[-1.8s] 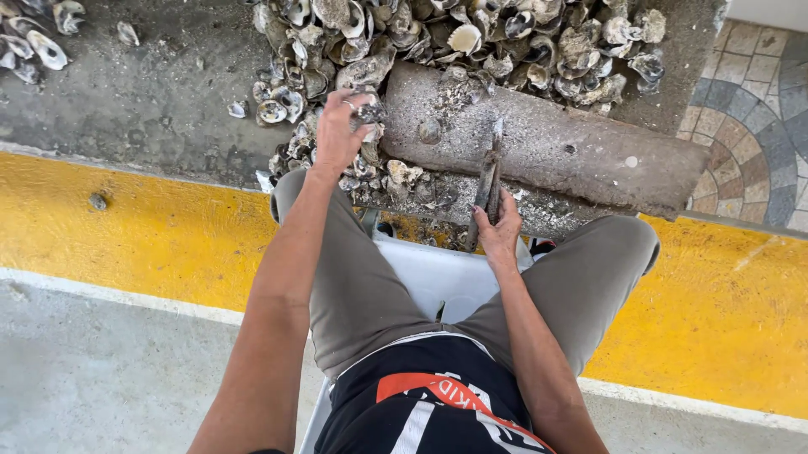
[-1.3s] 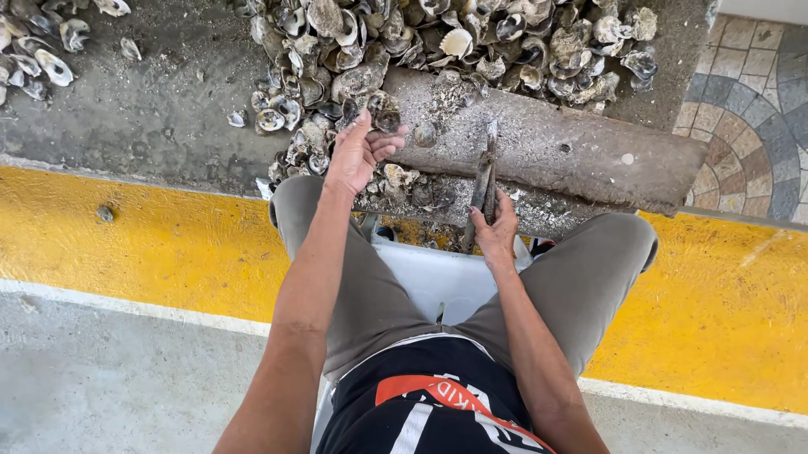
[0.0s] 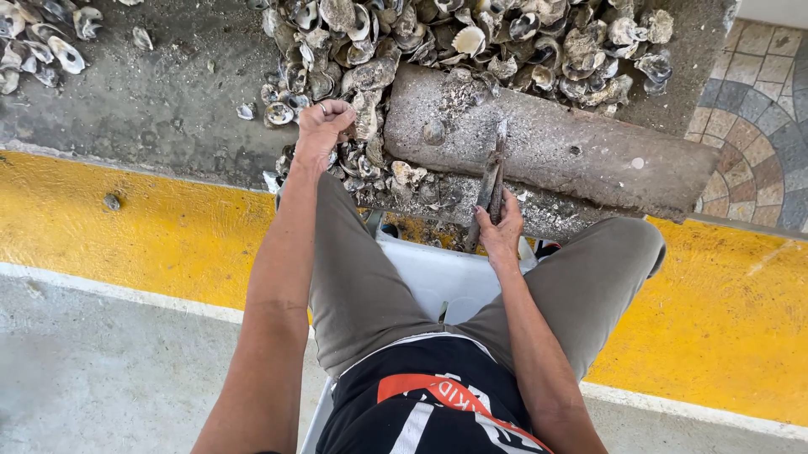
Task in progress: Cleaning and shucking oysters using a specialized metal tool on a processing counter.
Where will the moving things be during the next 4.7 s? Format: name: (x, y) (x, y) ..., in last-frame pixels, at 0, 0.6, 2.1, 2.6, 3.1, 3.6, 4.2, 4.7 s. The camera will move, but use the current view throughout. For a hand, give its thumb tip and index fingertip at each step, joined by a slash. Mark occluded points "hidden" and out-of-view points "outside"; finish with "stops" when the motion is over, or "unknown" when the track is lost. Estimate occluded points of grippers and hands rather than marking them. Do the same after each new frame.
flat rusty metal bar with pale tip: (499, 172) (518, 170) (513, 166) (534, 133) (497, 146) (500, 167) (497, 166) (509, 180)
gray metal punch tool: (484, 199) (496, 200) (458, 144) (461, 147) (461, 148) (483, 174) (478, 180) (493, 188)
white oyster shell with dark spot: (338, 116) (480, 128) (467, 142) (467, 142) (467, 142) (467, 142) (459, 150) (411, 153)
left hand: (353, 112)/(351, 110) (470, 156)/(474, 137) (445, 158)/(444, 152) (449, 157)/(446, 150) (447, 159)/(443, 150) (471, 179)/(474, 169) (449, 148)/(442, 140) (405, 154)/(405, 142)
right hand: (478, 209)/(497, 186) (489, 209)/(509, 188) (494, 206)/(508, 185) (525, 187)/(551, 161) (501, 195)/(516, 163) (474, 203)/(487, 190) (467, 214)/(480, 198) (483, 210)/(491, 203)

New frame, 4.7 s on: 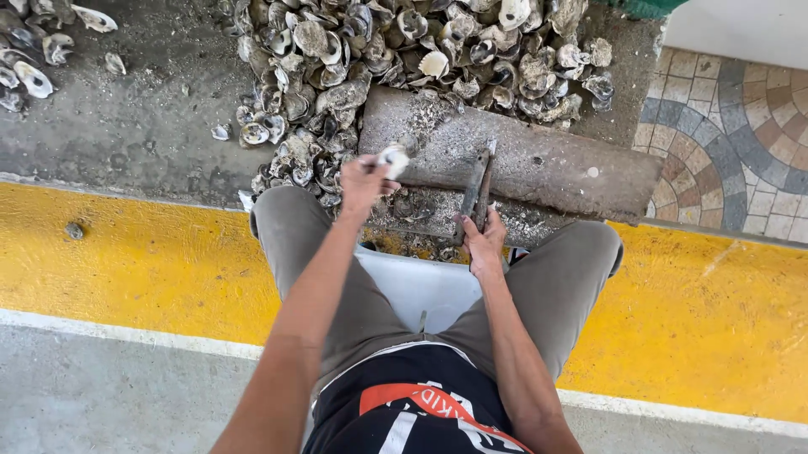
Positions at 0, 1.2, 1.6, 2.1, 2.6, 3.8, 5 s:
flat rusty metal bar with pale tip: (486, 187) (475, 172) (477, 170) (474, 172) (479, 167) (485, 181) (491, 184)
gray metal punch tool: (471, 195) (462, 182) (463, 183) (461, 184) (465, 180) (472, 186) (415, 163)
small gray-brown oyster shell: hidden hidden hidden outside (434, 66) (445, 145) (445, 145)
left hand: (387, 166)/(386, 154) (377, 23)/outside (373, 19)/outside (355, 7)/(372, 0) (423, 62)/(423, 66) (427, 156)/(422, 156) (405, 170)/(403, 173)
right hand: (463, 216)/(470, 210) (451, 206)/(464, 192) (450, 204)/(463, 192) (450, 206)/(462, 192) (455, 201)/(466, 191) (462, 214)/(474, 199) (467, 218)/(476, 207)

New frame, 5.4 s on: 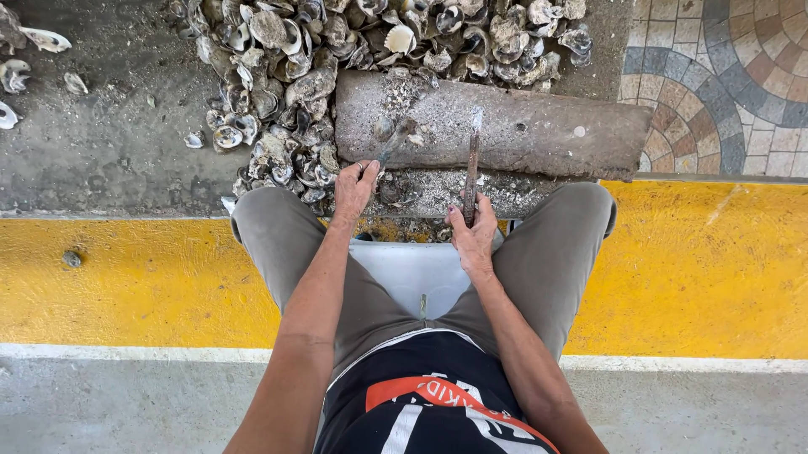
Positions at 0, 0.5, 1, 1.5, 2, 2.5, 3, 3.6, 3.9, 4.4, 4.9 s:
flat rusty metal bar with pale tip: (472, 169) (467, 168) (464, 170) (459, 169) (470, 169) (466, 173) (457, 169) (452, 121) (450, 115) (458, 101) (452, 98)
gray metal punch tool: (386, 151) (398, 155) (416, 147) (417, 140) (397, 175) (391, 170) (402, 165) (402, 166) (400, 165) (410, 157) (414, 151)
small gray-brown oyster shell: (413, 134) (417, 134) (426, 129) (441, 146) (423, 157) (417, 156) (417, 156) (421, 156) (425, 150) (434, 140) (434, 137)
left hand: (377, 164)/(378, 170) (391, 164)/(403, 172) (409, 163)/(413, 172) (405, 155)/(400, 160) (383, 187)/(386, 196) (381, 185)/(379, 192) (392, 179)/(391, 187) (392, 180)/(390, 197) (391, 178)/(396, 190) (398, 171)/(400, 182) (402, 161)/(400, 171)
right hand: (451, 207)/(461, 194) (449, 208)/(456, 194) (448, 207)/(453, 196) (446, 207)/(451, 199) (454, 205)/(457, 194) (450, 210)/(456, 199) (441, 203)/(450, 194) (436, 156)/(443, 153) (438, 159)/(451, 147) (446, 149)/(462, 133) (446, 142)/(461, 126)

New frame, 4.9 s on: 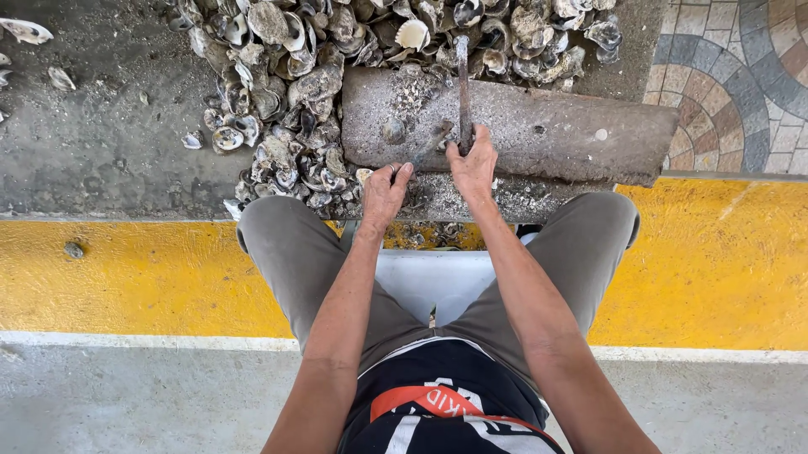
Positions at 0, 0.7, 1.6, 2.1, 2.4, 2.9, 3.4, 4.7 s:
flat rusty metal bar with pale tip: (463, 96) (467, 132) (498, 125) (489, 117) (485, 121) (456, 166) (469, 174) (471, 167)
gray metal punch tool: (422, 153) (424, 149) (439, 182) (446, 187) (403, 178) (379, 168) (55, 49) (399, 113)
small gray-brown oyster shell: (443, 137) (448, 139) (464, 157) (459, 155) (449, 163) (398, 187) (50, 76) hidden
large rough beige oyster shell: (316, 84) (316, 84) (316, 84) (316, 84) (316, 84) (316, 84) (316, 84) (428, 124)
left hand: (409, 164)/(407, 173) (412, 162)/(402, 164) (430, 196)/(425, 198) (437, 206)/(444, 213) (422, 207)/(409, 197) (383, 189)/(376, 191) (104, 41)/(84, 51) (420, 126)/(415, 129)
right hand: (455, 143)/(472, 126) (482, 181)/(492, 147) (474, 168)/(482, 158) (472, 164)/(475, 172) (467, 170)/(469, 173) (444, 204)/(447, 211) (455, 208)/(457, 211) (450, 205)/(453, 206)

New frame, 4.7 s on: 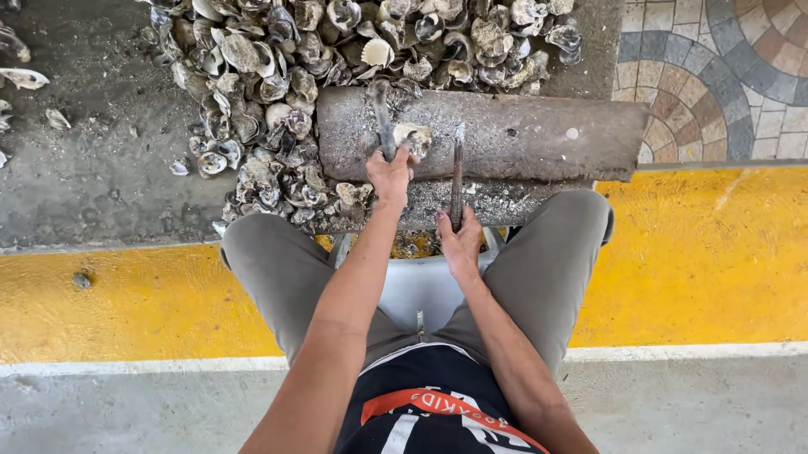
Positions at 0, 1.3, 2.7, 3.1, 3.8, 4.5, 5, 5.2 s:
flat rusty metal bar with pale tip: (457, 177) (454, 134) (451, 153) (451, 147) (466, 164) (434, 157) (454, 152) (446, 152)
gray metal punch tool: (385, 130) (415, 166) (443, 194) (439, 194) (450, 204) (426, 206) stops
large rough beige oyster shell: (412, 139) (414, 153) (414, 153) (401, 165) (379, 173) (385, 179) stops
left hand: (406, 141)/(402, 144) (409, 170)/(412, 194) (410, 167)/(394, 137) (400, 167)/(393, 163) (375, 171)/(390, 158) (392, 171)/(385, 167) stops
right hand: (439, 215)/(443, 215) (467, 194)/(479, 161) (442, 198)/(453, 180) (442, 198)/(446, 180) (450, 207)/(459, 190) (427, 209)/(435, 189) (435, 209)/(445, 187) (431, 206)/(442, 183)

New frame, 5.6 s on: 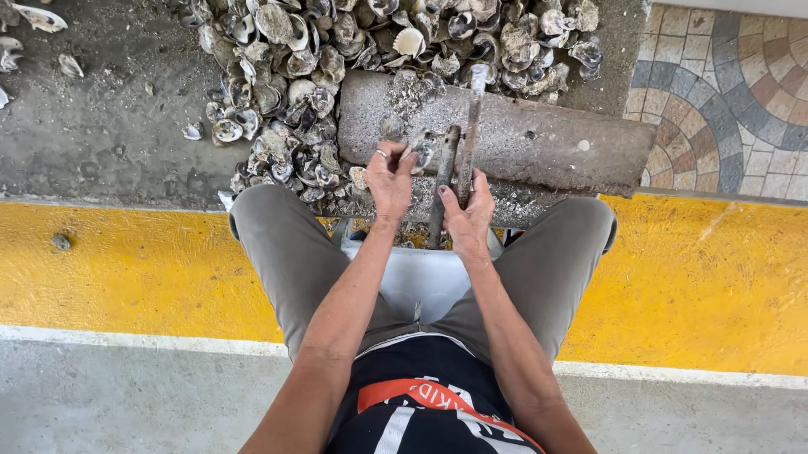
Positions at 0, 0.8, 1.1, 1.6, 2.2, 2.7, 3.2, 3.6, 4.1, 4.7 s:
flat rusty metal bar with pale tip: (470, 136) (467, 159) (482, 152) (478, 155) (474, 155) (475, 153) (492, 144) (491, 142) (496, 138) (502, 138)
gray metal punch tool: (443, 184) (446, 207) (465, 194) (461, 188) (459, 193) (458, 194) (469, 185) (466, 181) (432, 149) (426, 142)
large rough beige oyster shell: (417, 153) (402, 129) (397, 175) hidden hidden hidden hidden hidden hidden hidden
round pale oyster shell: (302, 92) (302, 92) (302, 92) (302, 92) (302, 75) (296, 82) (434, 119) (455, 115) stops
left hand: (415, 154)/(410, 151) (395, 137)/(389, 131) (391, 176)/(392, 176) (143, 32)/(140, 31) (292, 99)/(311, 76) (294, 93)/(295, 83) (420, 133)/(427, 129) (447, 166)/(445, 154) (433, 165)/(432, 171) (428, 154)/(417, 154)
right hand: (442, 188)/(456, 169) (448, 210)/(456, 197) (463, 191)/(471, 179) (458, 190)/(465, 178) (455, 193)/(464, 181) (453, 192)/(464, 183) (468, 183)/(477, 171) (462, 185)/(474, 176) (479, 177)/(478, 175) (482, 177)/(480, 172)

